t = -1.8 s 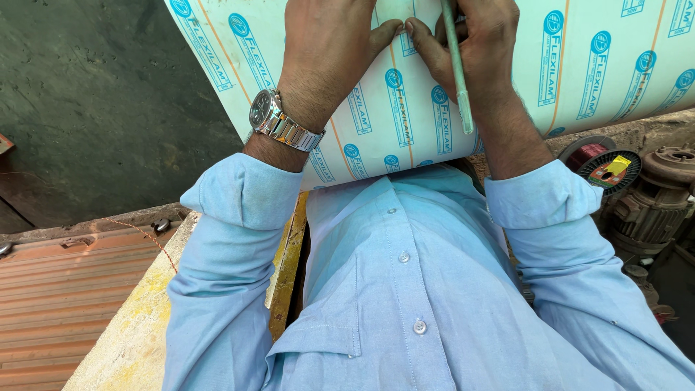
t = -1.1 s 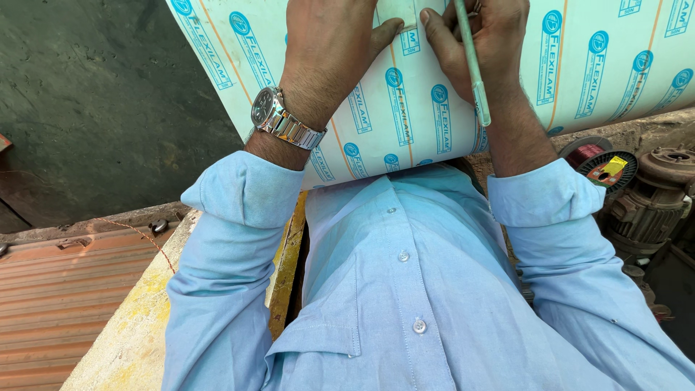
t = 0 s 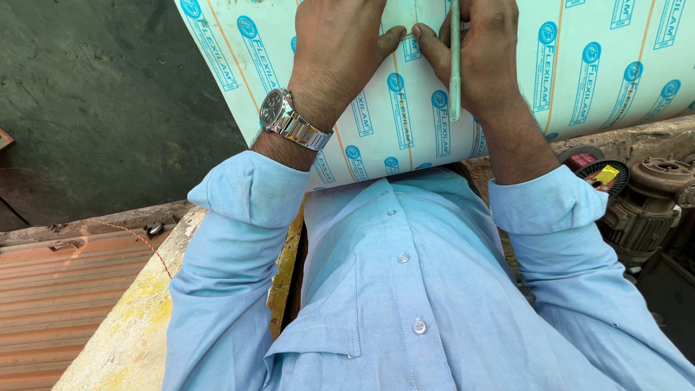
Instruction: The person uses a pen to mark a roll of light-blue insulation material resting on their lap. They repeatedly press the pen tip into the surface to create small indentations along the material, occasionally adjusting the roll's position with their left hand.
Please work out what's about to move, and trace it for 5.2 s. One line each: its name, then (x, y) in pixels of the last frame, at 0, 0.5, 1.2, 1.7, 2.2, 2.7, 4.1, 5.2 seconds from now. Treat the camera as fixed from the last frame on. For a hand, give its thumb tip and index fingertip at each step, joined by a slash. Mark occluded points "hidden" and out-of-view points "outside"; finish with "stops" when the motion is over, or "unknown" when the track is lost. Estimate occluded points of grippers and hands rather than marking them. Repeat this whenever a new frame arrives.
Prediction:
pale green pen: (455, 54) (449, 57) (444, 59) (465, 49) (457, 48) (437, 45) (473, 39) (453, 51)
small pale rectangular template strip: (402, 15) (400, 11) (400, 10) (403, 9) (403, 7) outside stops
right hand: (424, 37)/(450, 15) (416, 29)/outside (421, 32)/outside (427, 24)/outside (420, 26)/outside (416, 22)/outside (442, 3)/outside (421, 18)/outside

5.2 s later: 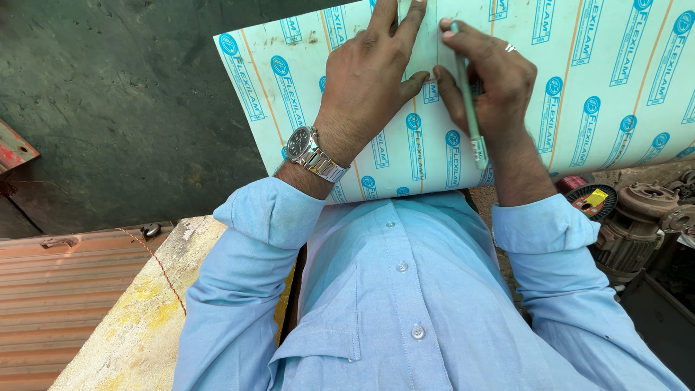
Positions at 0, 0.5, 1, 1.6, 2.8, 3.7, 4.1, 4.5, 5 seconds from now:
pale green pen: (468, 96) (457, 98) (472, 96) (313, 123) (335, 118) stops
small pale rectangular template strip: (422, 39) (412, 41) (281, 90) (283, 70) (287, 70) (295, 77) (294, 71) stops
left hand: (424, 79)/outside (419, 81)/outside (300, 131)/(271, 61) (300, 103)/(272, 35) (305, 107)/(275, 34) (315, 110)/(278, 39) (314, 111)/(282, 38) stops
right hand: (440, 64)/(449, 39) (435, 66)/(437, 46) (461, 62)/(462, 42) (303, 88)/(285, 66) (312, 107)/(295, 64) (318, 105)/(301, 68) (319, 103)/(306, 70) stops

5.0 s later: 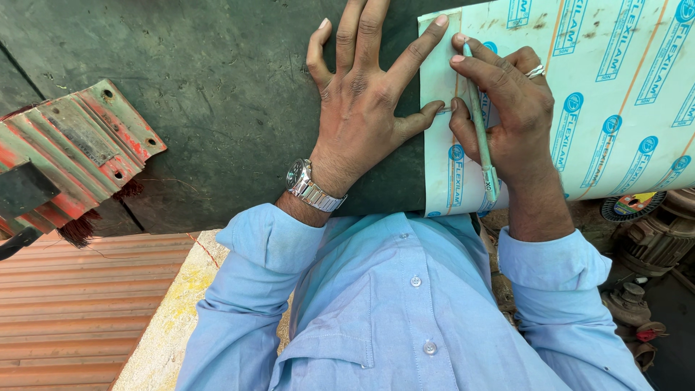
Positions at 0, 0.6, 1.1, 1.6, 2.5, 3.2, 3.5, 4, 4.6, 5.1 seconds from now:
pale green pen: (479, 124) (480, 125) (488, 123) (493, 123) (494, 124) (493, 129) stops

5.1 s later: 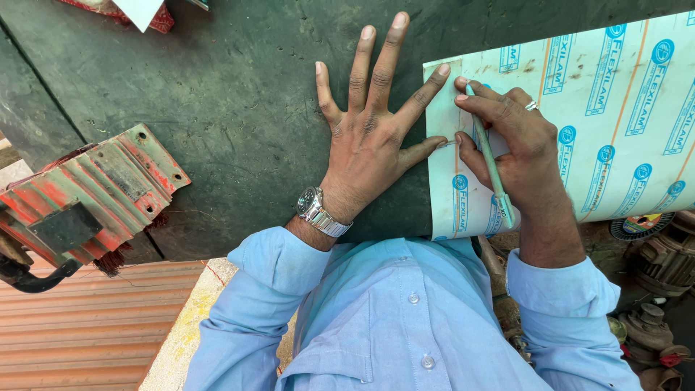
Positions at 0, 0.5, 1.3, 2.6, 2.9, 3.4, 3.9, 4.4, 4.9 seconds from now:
pale green pen: (489, 156) (488, 155) (473, 138) (476, 147) (475, 147) (474, 148) (582, 180) (531, 197) (523, 190)
small pale rectangular template strip: (443, 103) (442, 103) (445, 105) (447, 102) (448, 102) (450, 104) (453, 103) stops
left hand: (447, 147)/(450, 76) (447, 147)/(449, 77) (440, 139)/(439, 76) (443, 142)/(443, 77) (447, 142)/(447, 75) (447, 143)/(458, 68) stops
right hand: (455, 137)/(460, 101) (456, 136)/(460, 99) (451, 131)/(457, 86) (456, 127)/(459, 94) (457, 127)/(459, 97) (458, 129)/(459, 96) (517, 135)/(517, 119) (471, 158)/(478, 154) (466, 155)/(473, 149)

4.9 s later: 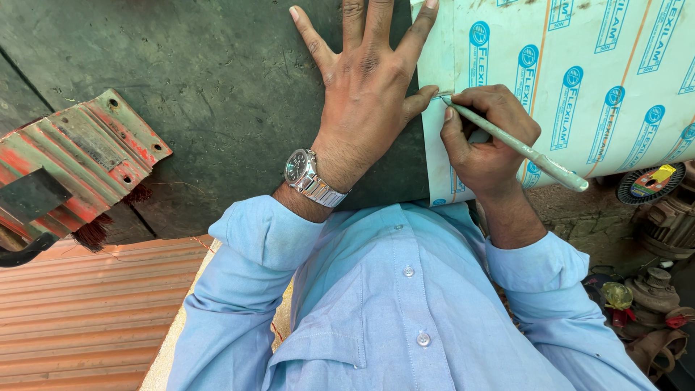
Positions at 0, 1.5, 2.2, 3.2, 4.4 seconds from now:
pale green pen: (514, 142) (502, 139) (544, 152) (466, 156) (654, 69)
small pale rectangular template strip: (435, 47) (438, 48) (439, 45) (425, 41) outside
left hand: (431, 92)/(433, 2) (434, 90)/(437, 1) (434, 89)/outside (426, 83)/(420, 1) (551, 46)/outside
right hand: (450, 108)/(456, 100) (445, 106)/(451, 102) (500, 88)/(495, 81) (445, 120)/(441, 90) (652, 26)/(666, 0)

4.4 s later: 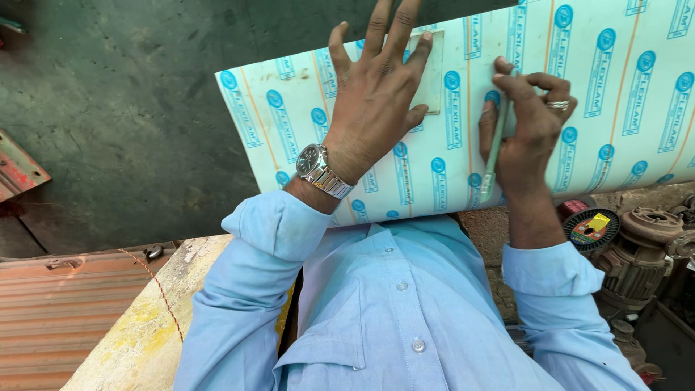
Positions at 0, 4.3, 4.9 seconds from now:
pale green pen: (497, 136) hidden (471, 131)
right hand: (494, 102)/(497, 84) (557, 148)/(566, 142) (440, 96)/(470, 74)

